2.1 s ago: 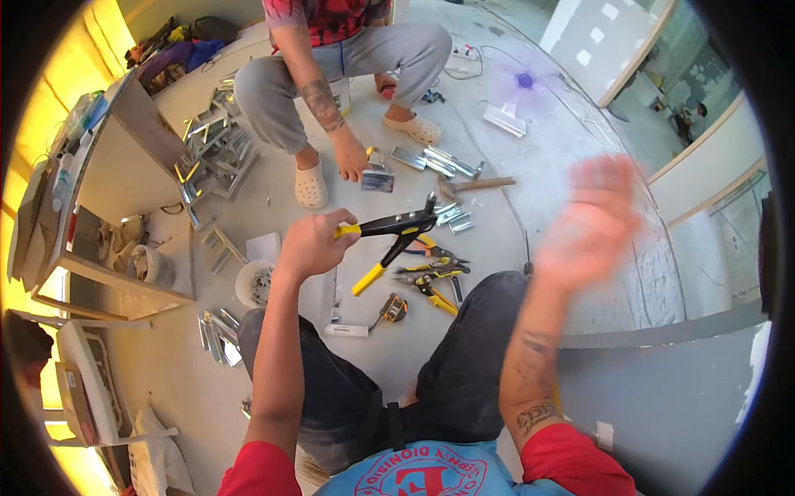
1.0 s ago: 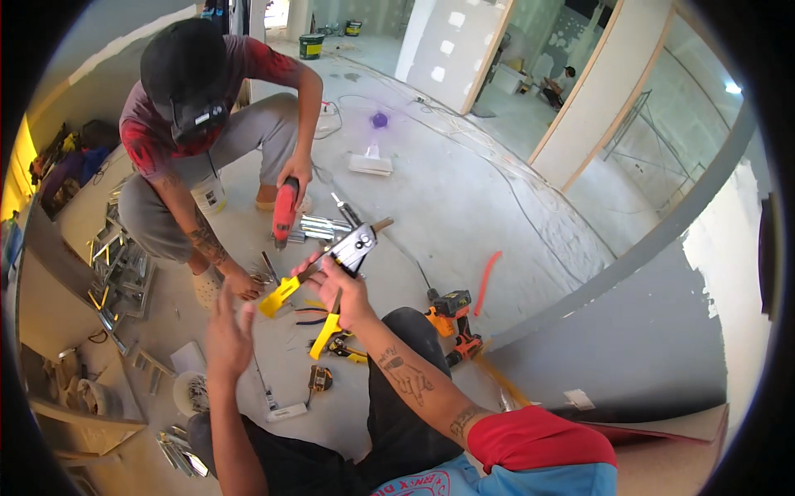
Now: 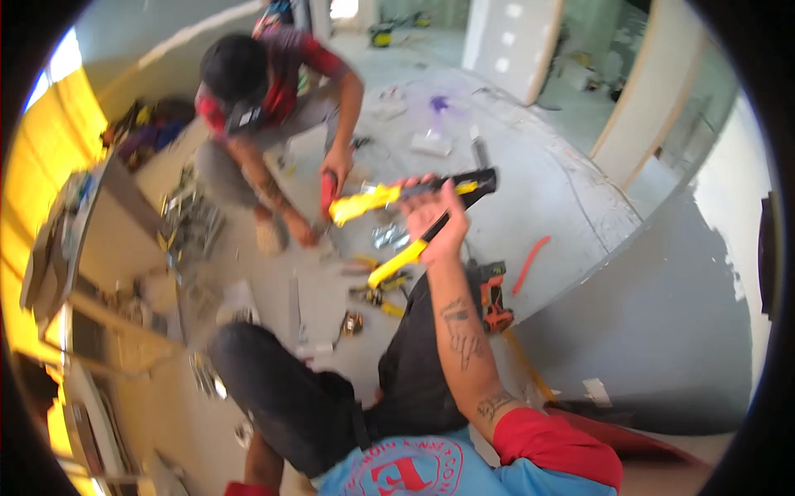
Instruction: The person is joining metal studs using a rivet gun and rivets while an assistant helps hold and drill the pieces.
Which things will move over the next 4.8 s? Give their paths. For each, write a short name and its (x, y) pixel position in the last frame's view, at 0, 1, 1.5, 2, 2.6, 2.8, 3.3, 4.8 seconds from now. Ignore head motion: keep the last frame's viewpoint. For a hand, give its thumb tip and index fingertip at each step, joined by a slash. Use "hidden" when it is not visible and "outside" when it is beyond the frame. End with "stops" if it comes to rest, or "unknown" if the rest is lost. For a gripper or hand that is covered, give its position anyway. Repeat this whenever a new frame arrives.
black and yellow rivet gun: (429, 198) (436, 203) (439, 224) (438, 230) (381, 225) (373, 237) (414, 244) (351, 263)
left hand: (302, 374)/(305, 361) (230, 345)/(242, 339) (283, 361)/(302, 350) (274, 360)/(293, 353) (191, 264)/(201, 261) (321, 230)/(307, 225) (393, 286)/(382, 262) (345, 268)/(353, 289)
right hand: (453, 180)/(428, 177) (464, 189)/(426, 173) (440, 204)/(427, 207) (446, 205)/(428, 212) (380, 206)/(373, 219) (368, 221)/(364, 235) (412, 230)/(410, 244) (339, 257)/(343, 266)

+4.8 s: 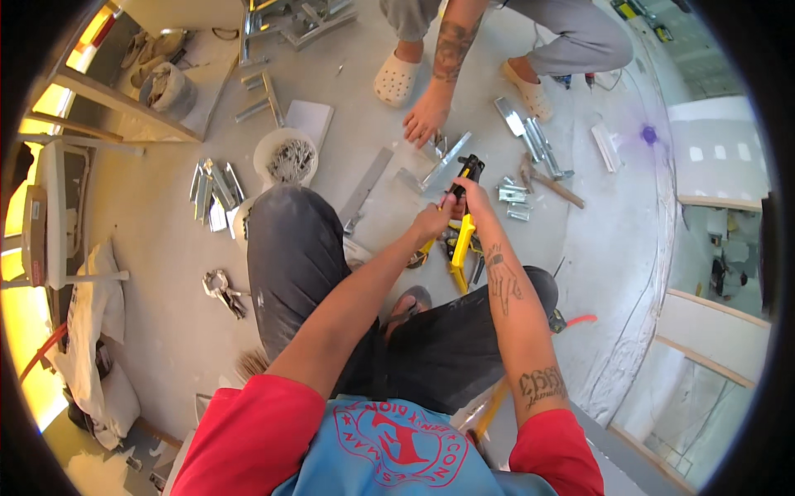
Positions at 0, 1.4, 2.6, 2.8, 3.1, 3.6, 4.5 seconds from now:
black and yellow rivet gun: (463, 196) (457, 201) (444, 199) (446, 199) (433, 196) (446, 195) (442, 196)
left hand: (455, 199)/(438, 215) (437, 206)/(433, 218) (441, 224)/(437, 233) (435, 212)/(440, 229) (425, 206)/(429, 224) (425, 203)/(427, 223) (441, 227)/(440, 228)
right hand: (458, 179)/(453, 190) (448, 176)/(446, 190) (442, 166)/(438, 196) (442, 165)/(442, 194) (428, 163)/(430, 186) (427, 166)/(431, 176) (429, 189)/(435, 199)

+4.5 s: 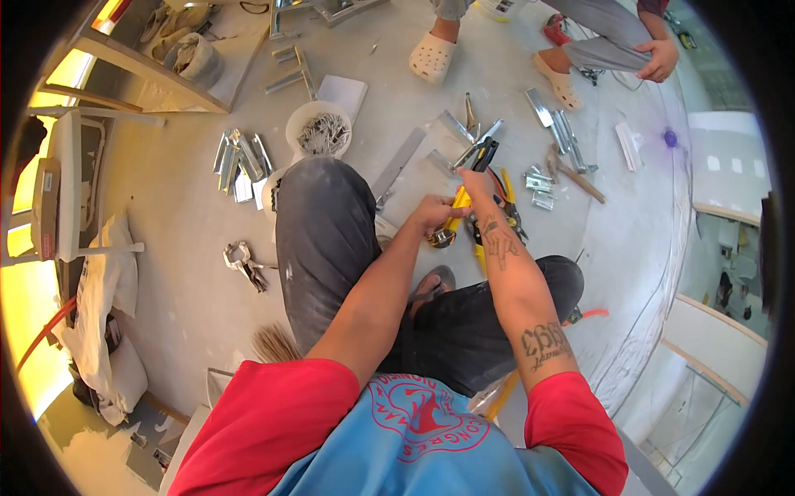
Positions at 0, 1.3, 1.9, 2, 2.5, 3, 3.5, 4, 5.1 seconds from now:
black and yellow rivet gun: (473, 176) (488, 177) (477, 174) (480, 172) (483, 170) (483, 172) (479, 174) (492, 181) (567, 211)
left hand: (472, 206)/(470, 208) (484, 204)/(472, 210) (475, 211)/(460, 209) (469, 198)/(465, 206) (467, 197)/(449, 202) (487, 190)/(478, 200) (476, 215)/(472, 213) (479, 220)/(472, 212) (522, 212)/(502, 190)
right hand: (460, 168)/(464, 179) (466, 161)/(469, 170) (459, 166)/(465, 174) (459, 168)/(465, 174) (505, 129)/(495, 159) (463, 158)/(464, 167) (459, 161)/(465, 171) (479, 165)/(477, 178) (595, 222)/(573, 210)

